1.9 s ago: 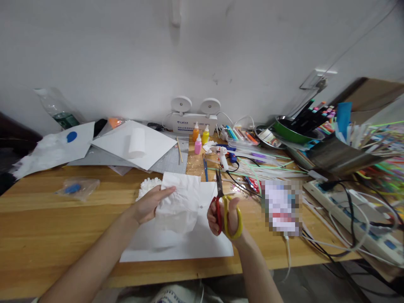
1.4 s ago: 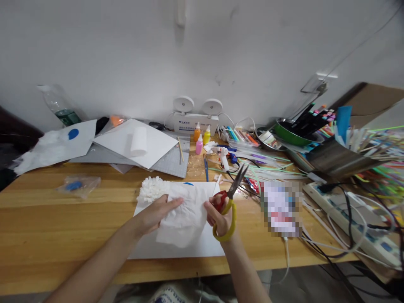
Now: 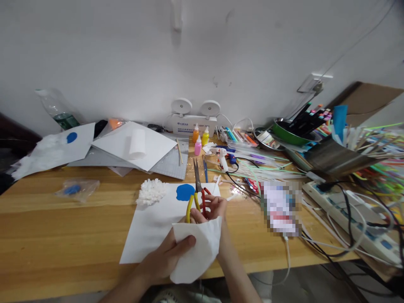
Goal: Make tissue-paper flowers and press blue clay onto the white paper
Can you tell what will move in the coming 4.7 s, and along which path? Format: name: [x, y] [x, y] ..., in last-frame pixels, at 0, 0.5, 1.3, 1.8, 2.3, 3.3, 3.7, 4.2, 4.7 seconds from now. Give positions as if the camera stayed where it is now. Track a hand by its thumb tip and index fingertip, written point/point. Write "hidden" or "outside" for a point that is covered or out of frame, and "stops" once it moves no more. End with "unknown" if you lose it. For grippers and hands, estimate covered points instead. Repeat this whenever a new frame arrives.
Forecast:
white tissue sheet: [196, 248] [207, 257] [192, 233] [201, 214] [188, 195] [185, 170] [183, 168] [188, 171] [188, 172]
red and yellow scissors: [199, 195] [205, 197] [242, 197] [244, 188] [233, 191] [211, 212] [204, 215] [207, 213] [207, 212]
left hand: [193, 235]/[198, 229] [205, 243]/[211, 226] [189, 222]/[192, 225] [180, 228]/[198, 217] [179, 194]/[193, 187] [179, 170]/[196, 164] [176, 165]/[193, 159] [185, 168]/[197, 162] [184, 168]/[195, 161]
right hand: [195, 210]/[211, 206] [197, 209]/[215, 203] [228, 205]/[235, 205] [224, 191]/[237, 196] [220, 191]/[229, 200] [201, 209]/[209, 215] [196, 213]/[204, 217] [198, 209]/[205, 215] [197, 207]/[203, 215]

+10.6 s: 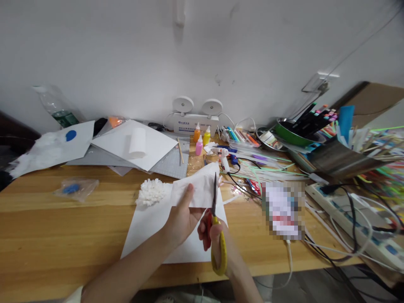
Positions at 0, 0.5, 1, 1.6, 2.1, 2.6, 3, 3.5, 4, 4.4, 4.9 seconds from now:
white tissue sheet: hidden [198, 191] [200, 191] [202, 191] [200, 193] [200, 192] [197, 186] [189, 185] [192, 195] stops
red and yellow scissors: [215, 221] [215, 220] [217, 219] [216, 222] [217, 222] [216, 219] [224, 223] [219, 225] [215, 226] stops
right hand: [216, 225]/[200, 230] [208, 222]/[201, 219] [215, 221]/[205, 228] [211, 222]/[206, 230] [210, 223]/[204, 230] [210, 220]/[207, 230] [222, 231]/[214, 235] unknown

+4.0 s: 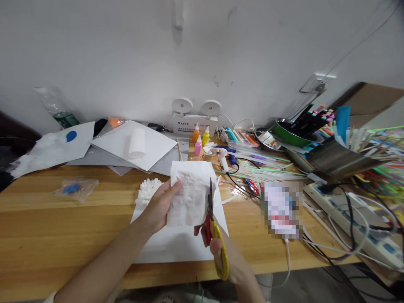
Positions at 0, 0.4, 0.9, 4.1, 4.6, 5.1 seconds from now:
white tissue sheet: [190, 194] [191, 195] [188, 195] [190, 207] [187, 214] [192, 214]
left hand: [183, 182]/[188, 177] [183, 186]/[189, 181] [182, 184]/[188, 181] [188, 192]/[194, 193] [187, 196]/[194, 196] [190, 195]/[197, 196]

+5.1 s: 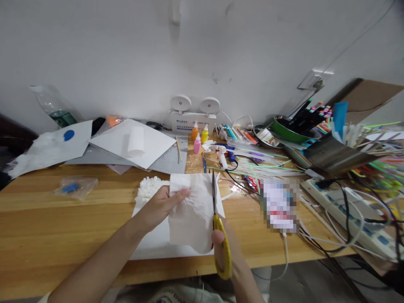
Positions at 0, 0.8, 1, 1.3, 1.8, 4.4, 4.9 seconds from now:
white tissue sheet: [191, 210] [192, 202] [190, 202] [182, 200] [180, 216] hidden hidden
red and yellow scissors: [217, 219] [215, 210] [216, 210] [227, 203] [234, 197] hidden hidden
left hand: [189, 191]/[196, 192] [193, 184]/[198, 186] [191, 185]/[194, 188] [181, 188]/[184, 189] [177, 201]/[175, 206] unknown
right hand: [213, 235]/[199, 226] [212, 214]/[210, 228] [214, 210]/[212, 225] [245, 200]/[221, 216] [230, 200]/[221, 204] unknown

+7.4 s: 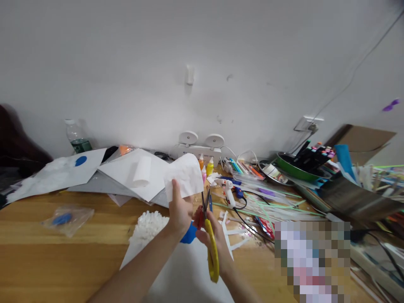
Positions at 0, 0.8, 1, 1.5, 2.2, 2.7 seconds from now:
white tissue sheet: [185, 177] [197, 185] stops
left hand: [176, 178]/[190, 172] [190, 181]/[201, 175] stops

